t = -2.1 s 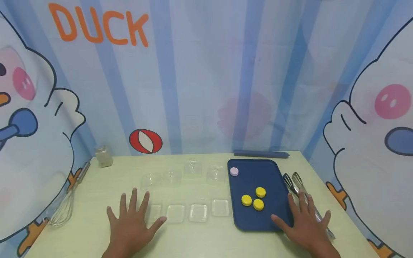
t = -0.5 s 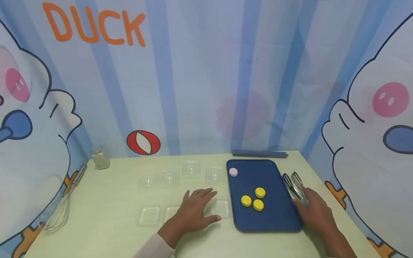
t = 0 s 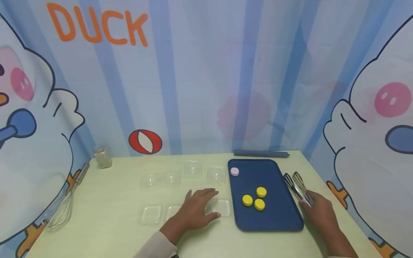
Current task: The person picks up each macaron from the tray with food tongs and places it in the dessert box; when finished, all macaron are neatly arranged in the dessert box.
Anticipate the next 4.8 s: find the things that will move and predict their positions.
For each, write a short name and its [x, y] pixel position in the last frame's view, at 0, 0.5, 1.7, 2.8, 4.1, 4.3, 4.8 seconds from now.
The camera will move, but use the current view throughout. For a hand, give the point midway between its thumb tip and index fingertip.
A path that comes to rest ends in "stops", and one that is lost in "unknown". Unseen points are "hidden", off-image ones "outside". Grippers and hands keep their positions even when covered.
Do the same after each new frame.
metal food tongs: [305, 199] [306, 199] [297, 193] [287, 199] [287, 198] [284, 197] [273, 195]
yellow macaron: [261, 192] [261, 192] [261, 192] [261, 192] [262, 187] [260, 185] [250, 182]
right hand: [295, 190] [296, 191] [289, 188] [278, 194] [276, 192] [274, 190] [263, 189]

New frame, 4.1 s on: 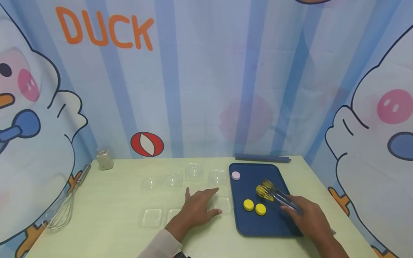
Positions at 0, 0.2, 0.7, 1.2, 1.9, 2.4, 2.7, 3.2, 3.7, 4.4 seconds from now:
metal food tongs: [288, 203] [285, 201] [275, 200] [260, 201] [247, 207] [245, 208] [245, 207] [245, 208] [247, 206] [261, 205]
yellow macaron: [263, 191] [261, 189] [251, 186] [238, 190] [224, 197] [222, 201] stops
right hand: [278, 196] [275, 195] [265, 193] [253, 194] [240, 199] [238, 201] [238, 201] [238, 201] [239, 200] [253, 197]

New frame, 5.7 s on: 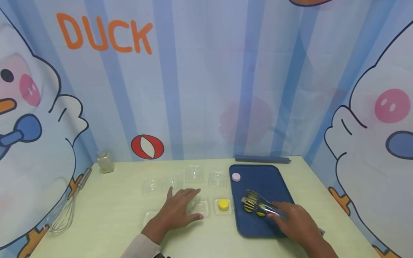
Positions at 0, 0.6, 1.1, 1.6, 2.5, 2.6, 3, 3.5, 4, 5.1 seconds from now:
metal food tongs: [274, 211] [272, 211] [272, 209] [273, 207] [256, 200] [252, 200] [241, 199] [230, 204] [225, 205] [225, 206]
yellow macaron: [249, 206] [249, 205] [250, 201] [250, 197] [234, 190] [230, 190] [219, 190] [206, 197] [202, 202] [201, 204]
right hand: [264, 204] [263, 205] [263, 203] [264, 200] [248, 194] [245, 194] [235, 193] [223, 197] [218, 198] [217, 200]

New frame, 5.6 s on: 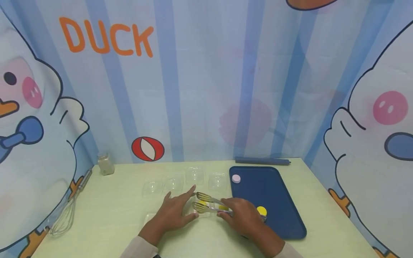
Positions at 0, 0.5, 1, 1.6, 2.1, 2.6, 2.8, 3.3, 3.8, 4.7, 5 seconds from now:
metal food tongs: [225, 207] [231, 205] [243, 205] [257, 204] [266, 206] [276, 207] [281, 209] [287, 214] stops
clear square dessert box base: hidden [179, 221] [179, 221] [178, 220] [180, 214] [180, 212] stops
left hand: [197, 194] [189, 200] [178, 208] [176, 208] [178, 201] [177, 199] stops
right hand: [217, 202] [225, 198] [236, 199] [249, 197] [257, 199] [267, 201] [271, 203] [274, 208] stops

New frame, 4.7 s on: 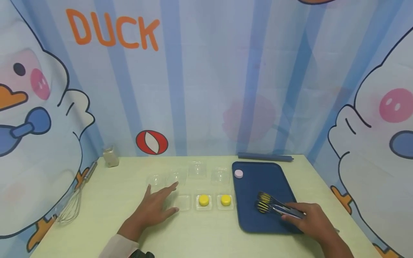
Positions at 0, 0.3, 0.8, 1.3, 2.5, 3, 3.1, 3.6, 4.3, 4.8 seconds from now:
metal food tongs: [289, 211] [289, 211] [287, 208] [278, 202] [232, 193] [222, 193] [219, 194] [208, 198] [203, 201] [203, 200]
yellow macaron: [263, 205] [263, 205] [262, 200] [254, 194] [209, 188] [200, 188] [197, 189] [184, 194] [181, 200] [181, 201]
right hand: [277, 206] [277, 205] [275, 201] [267, 195] [225, 188] [215, 188] [212, 189] [202, 192] [198, 195] [197, 195]

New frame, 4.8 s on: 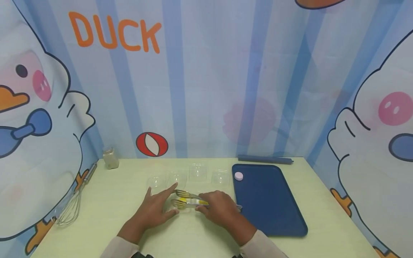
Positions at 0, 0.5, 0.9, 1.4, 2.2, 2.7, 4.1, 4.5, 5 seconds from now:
metal food tongs: [203, 202] [203, 202] [205, 201] [214, 199] [236, 192] [245, 187] [255, 185] [255, 184] [253, 181]
clear square dessert box base: hidden hidden hidden [157, 215] [157, 215] [158, 209] stops
left hand: [180, 191] [180, 191] [179, 192] [168, 197] [160, 204] [160, 198] [159, 193] stops
right hand: [197, 197] [198, 197] [199, 195] [209, 193] [228, 185] [238, 180] [248, 183] [248, 183] [247, 178]

